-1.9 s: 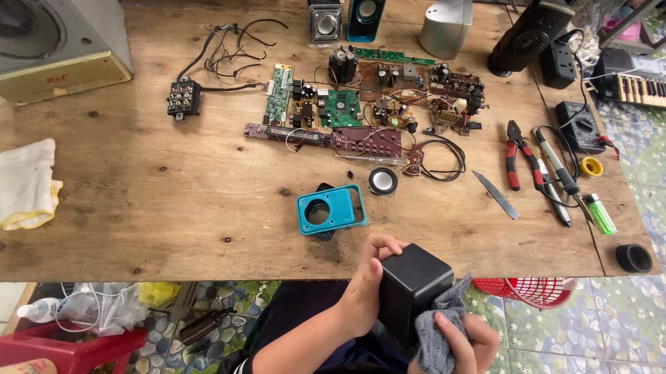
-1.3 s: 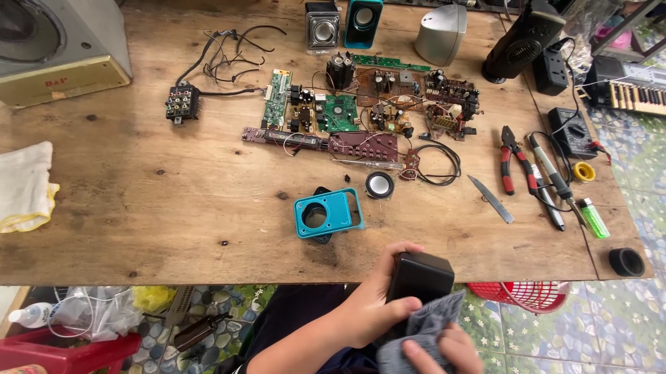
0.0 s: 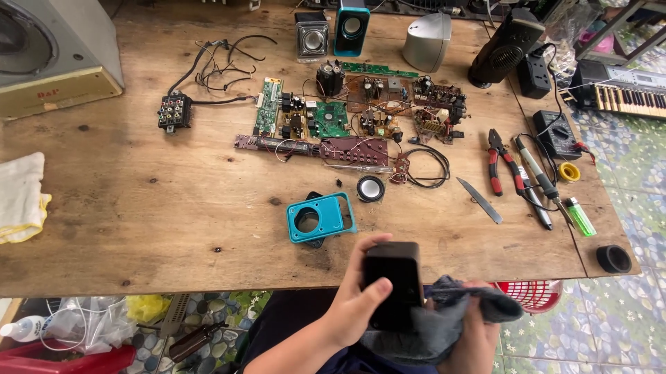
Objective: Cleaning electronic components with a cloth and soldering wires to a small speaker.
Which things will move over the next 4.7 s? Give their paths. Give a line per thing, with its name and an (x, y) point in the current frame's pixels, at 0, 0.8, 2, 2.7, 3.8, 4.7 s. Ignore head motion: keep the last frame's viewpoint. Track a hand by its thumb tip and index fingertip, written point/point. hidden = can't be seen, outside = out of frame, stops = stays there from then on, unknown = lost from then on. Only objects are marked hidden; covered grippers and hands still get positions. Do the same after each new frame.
black speaker housing box: (393, 285) (381, 294) (402, 278) (401, 309) (370, 291) (251, 249)
grey cleaning cloth: (442, 317) (419, 306) (407, 315) (448, 314) hidden (417, 263)
left hand: (389, 282)/(388, 243) (367, 282)/(368, 274) (387, 285)/(401, 270) (385, 292)/(395, 278) (355, 254)/(371, 242) (220, 245)/(222, 228)
right hand: (463, 293)/(466, 293) (436, 282)/(429, 256) (433, 286)/(438, 274) (448, 291)/(459, 277) unknown

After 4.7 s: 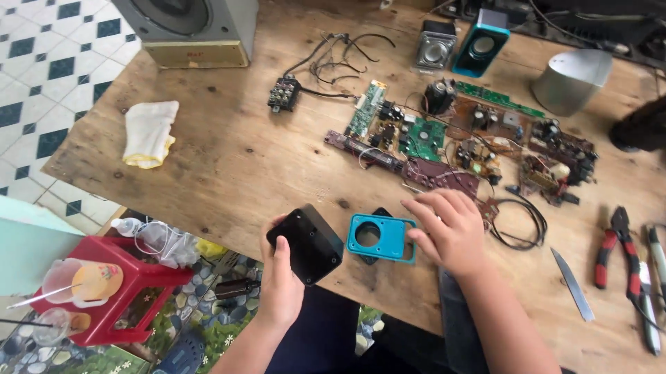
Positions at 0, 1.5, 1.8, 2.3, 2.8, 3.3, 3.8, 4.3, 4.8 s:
black speaker housing box: (306, 244) (290, 165) stops
grey cleaning cloth: (458, 322) (458, 322) (458, 322) (458, 322) (455, 323) (418, 364) (470, 361) (463, 359) (469, 347)
teal plastic speaker frame: (381, 238) (426, 218) (405, 219) (397, 237) (388, 267) (393, 288) (391, 326) (419, 352) (420, 357)
left hand: (282, 238)/(288, 221) (374, 249)/(357, 208) (411, 229)/(395, 179) (374, 215)/(392, 204) (352, 231)/(388, 217) (353, 252)/(367, 235) outside/(435, 321) (397, 363)/(462, 359) (415, 335)/(465, 354)
right hand: (411, 235)/(407, 206) (418, 249)/(439, 202) (401, 265)/(426, 236) (476, 251)/(506, 221) (452, 326)/(469, 308) (416, 367)/(457, 354) (454, 351)/(483, 352) (447, 348)/(463, 340) (470, 341)/(469, 329)

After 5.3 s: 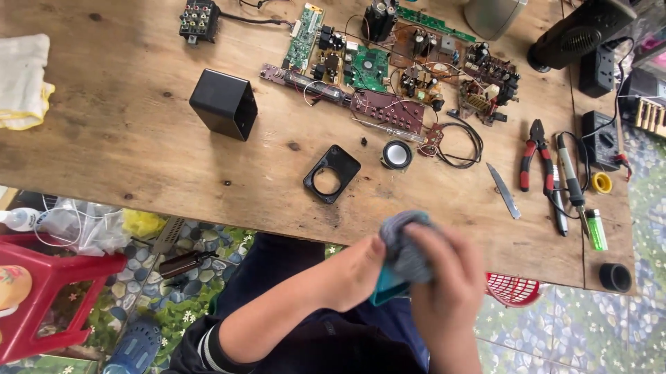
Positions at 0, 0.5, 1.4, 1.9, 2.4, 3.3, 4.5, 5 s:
grey cleaning cloth: (408, 247) (385, 256) (381, 303) (408, 296) (403, 255) (390, 283) (395, 291) (403, 286)
teal plastic speaker frame: (387, 283) (407, 232) (372, 248) (369, 238) (373, 306) (390, 266) stops
left hand: (376, 245)/(382, 258) (389, 254)/(404, 277) (383, 227)/(361, 234) (367, 228)/(387, 207) (374, 245)/(416, 244) (377, 236)/(406, 265) (377, 243)/(406, 260) (381, 253)/(414, 252)
right hand: (425, 260)/(411, 232) (412, 271)/(398, 245) (399, 295)/(417, 254) (445, 280)/(441, 265) (393, 271)/(401, 253) (380, 295)/(383, 289) (387, 286)/(385, 280) (390, 281)/(391, 279)

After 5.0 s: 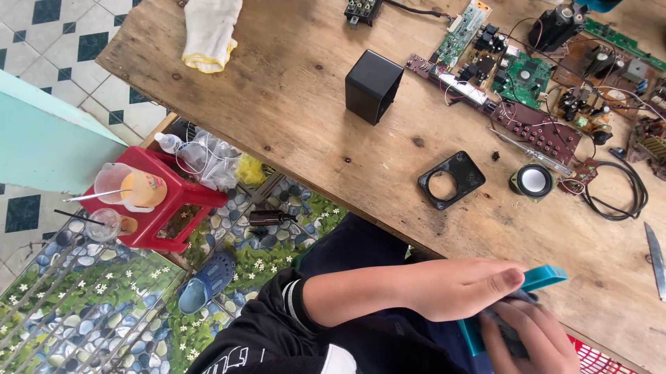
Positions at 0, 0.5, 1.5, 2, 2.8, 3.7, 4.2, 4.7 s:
grey cleaning cloth: (510, 320) (503, 323) (552, 326) (538, 310) (514, 295) (491, 318) (478, 310) (467, 303)
teal plastic speaker frame: (515, 291) (522, 292) (572, 307) (532, 291) (488, 275) (522, 307) (526, 307) (529, 306)
left hand: (520, 278)/(540, 290) (523, 280)/(544, 281) (530, 303)/(553, 271) (508, 297)/(529, 267) (500, 267)/(528, 243) (186, 197)/(198, 202) (146, 210)/(118, 199) (202, 203)/(190, 187)
right hand: (495, 310)/(498, 308) (506, 321)/(512, 319) (573, 306)/(578, 301) (541, 295)/(541, 281) (503, 273)/(543, 290) (538, 293)/(545, 274) unknown

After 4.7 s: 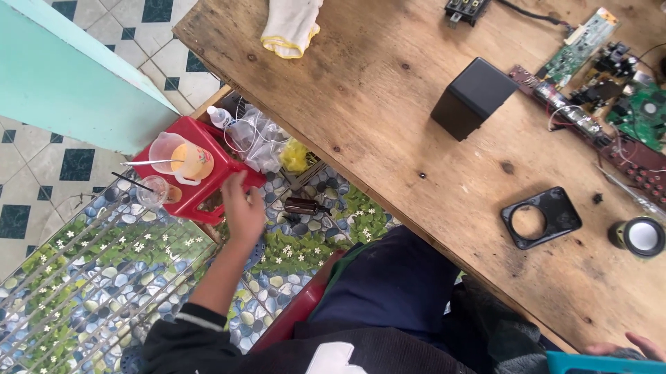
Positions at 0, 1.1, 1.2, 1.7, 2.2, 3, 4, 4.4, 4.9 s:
grey cleaning cloth: (515, 343) (594, 305) (582, 301) (565, 311) (558, 335) (648, 326) (630, 353) (565, 367) (568, 333)
teal plastic speaker frame: (593, 365) (600, 300) (603, 301) (595, 306) (604, 314) (596, 332) (639, 331) (646, 336) (646, 315)
left hand: (254, 187)/(245, 170) (608, 270)/(651, 273) (610, 266)/(653, 275) (609, 254)/(648, 273) (626, 266)/(659, 288) (638, 280)/(661, 303) (647, 295)/outside outside (663, 289)/outside
right hand: (628, 365)/(623, 331) (585, 293)/(596, 290) (575, 306)/(583, 300) (574, 327)/(568, 307) (566, 343)/(558, 326) (633, 323)/(654, 313) (625, 366)/(635, 334) outside/(553, 346) (567, 350)/(576, 331)

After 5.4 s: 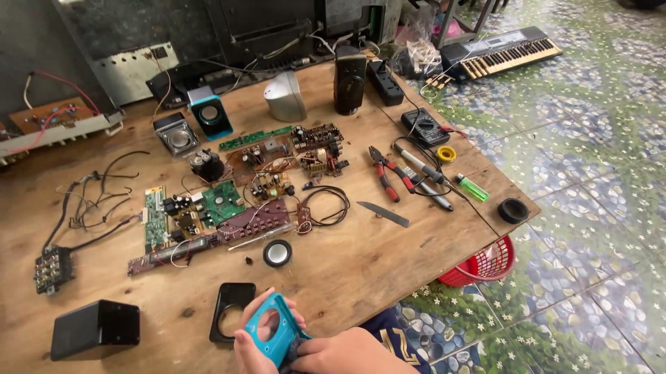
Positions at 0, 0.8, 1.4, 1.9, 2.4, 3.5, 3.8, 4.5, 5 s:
grey cleaning cloth: (295, 353) (320, 359) (301, 356) (307, 372) outside outside (360, 322) (312, 334) (310, 309)
teal plastic speaker frame: (274, 330) (255, 339) (248, 354) (251, 361) (248, 370) (252, 336) (239, 339) outside (309, 365)
left hand: (240, 326)/(275, 294) (199, 351)/(231, 302) (199, 366)/(212, 334) outside/(205, 345) outside/(204, 350) outside/(255, 310) (235, 363)/(246, 306) outside/(318, 353) outside/(320, 350)
right hand: outside outside/(309, 352) (319, 350)/(297, 347) outside/(297, 357) outside/(299, 360) (308, 358)/(297, 368) (361, 295)/(361, 285) (319, 354)/(310, 334) (323, 326)/(304, 308)

